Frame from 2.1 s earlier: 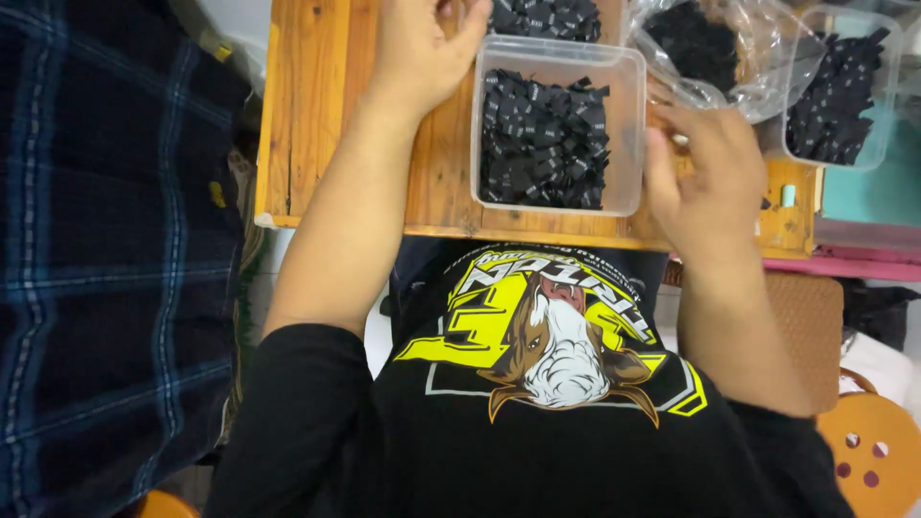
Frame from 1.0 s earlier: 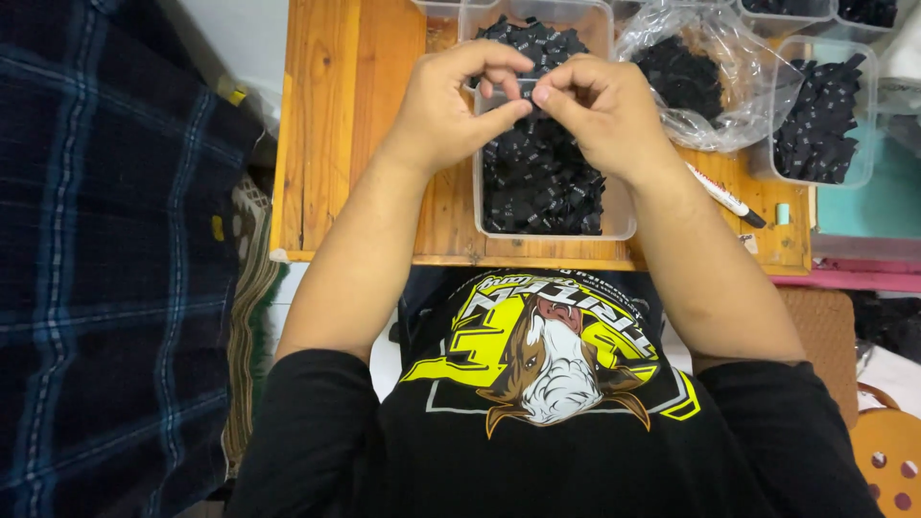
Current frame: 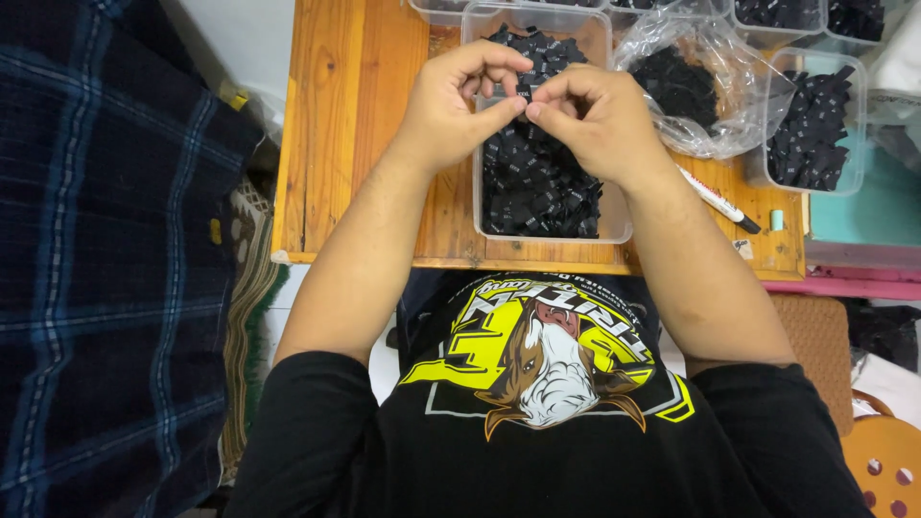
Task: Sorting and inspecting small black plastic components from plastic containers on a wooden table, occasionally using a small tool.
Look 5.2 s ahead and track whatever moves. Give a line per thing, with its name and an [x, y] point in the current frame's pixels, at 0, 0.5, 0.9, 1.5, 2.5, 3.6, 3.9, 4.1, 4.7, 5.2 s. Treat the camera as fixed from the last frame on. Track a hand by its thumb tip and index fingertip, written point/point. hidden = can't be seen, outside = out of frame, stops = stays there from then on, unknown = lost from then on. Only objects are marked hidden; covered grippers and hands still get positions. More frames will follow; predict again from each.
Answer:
small black label with white print: [525, 98] [523, 77] [501, 71] hidden hidden hidden hidden hidden hidden hidden
small black label with white print: hidden hidden hidden hidden [532, 130] [527, 117] [529, 124] [528, 129] [522, 112] [526, 110]
left hand: [526, 99]/[530, 67] [514, 84]/[522, 71] [492, 74]/[514, 67] [500, 80]/[515, 69] [533, 130]/[532, 125] [518, 108]/[524, 105] [521, 115]/[524, 107] [520, 122]/[526, 107] [518, 109]/[521, 98] [524, 108]/[522, 96]
right hand: [528, 107]/[534, 108] [550, 86]/[557, 109] [575, 60]/[573, 65] [530, 209]/[508, 187] [533, 137]/[539, 141] [539, 145]/[552, 150] [532, 155]/[536, 132] [534, 141]/[540, 137] [552, 154]/[554, 157] [533, 118]/[540, 127]

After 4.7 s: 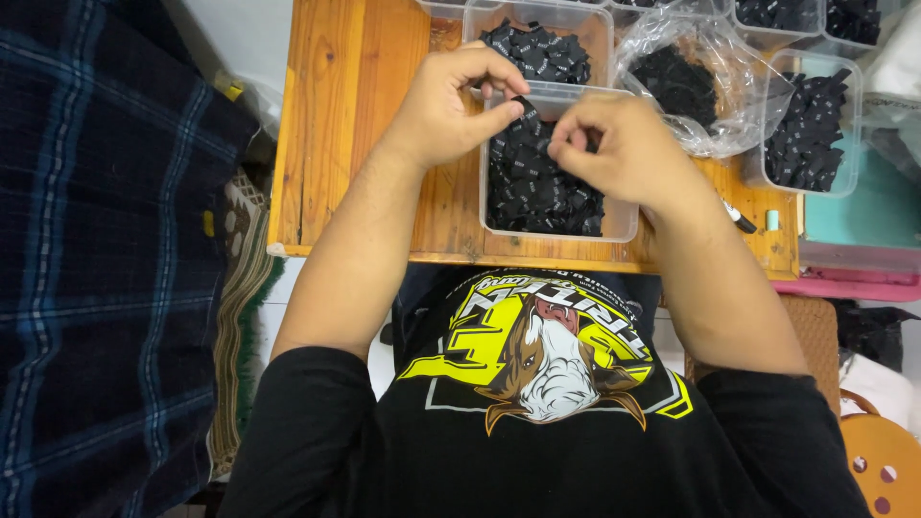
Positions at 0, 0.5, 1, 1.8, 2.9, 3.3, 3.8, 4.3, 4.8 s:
small black label with white print: [525, 107] [529, 105] [503, 76] hidden hidden hidden hidden hidden hidden
small black label with white print: hidden hidden hidden hidden [535, 133] [535, 135] [539, 115] [536, 126] [535, 123]
left hand: [521, 104]/[524, 92] [526, 103]/[526, 91] [507, 81]/[509, 79] [504, 82]/[510, 81] [531, 132]/[527, 133] [538, 139]/[523, 132] [533, 120]/[523, 130] [536, 131]/[523, 134] [532, 124]/[526, 130]
right hand: [553, 150]/[555, 153] [535, 114]/[542, 123] [573, 56]/[575, 73] [540, 183]/[512, 165] [544, 149]/[540, 132] [538, 151]/[540, 136] [559, 113]/[561, 122] [571, 61]/[574, 73] [548, 123]/[543, 117]

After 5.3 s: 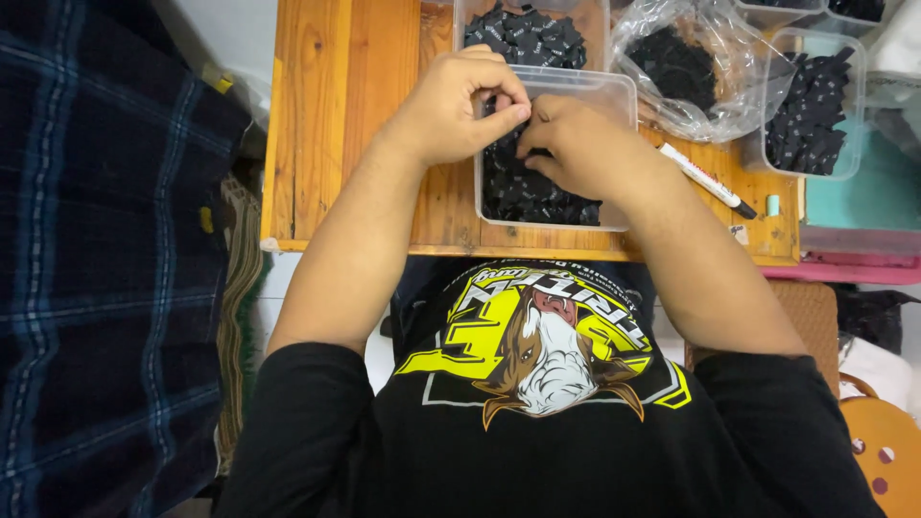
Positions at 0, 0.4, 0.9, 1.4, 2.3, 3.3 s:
small black label with white print: hidden [524, 121] [537, 111] [538, 107] [537, 109] [502, 71]
left hand: [527, 107]/[523, 116] [519, 113]/[528, 114] [530, 116]/[535, 97] [530, 113]/[536, 100] [528, 100]/[536, 87] [496, 71]/[510, 72]
right hand: [529, 164]/[518, 154] [525, 134]/[524, 129] [540, 124]/[538, 105] [543, 120]/[545, 97] [538, 124]/[543, 49] [575, 61]/[588, 2]

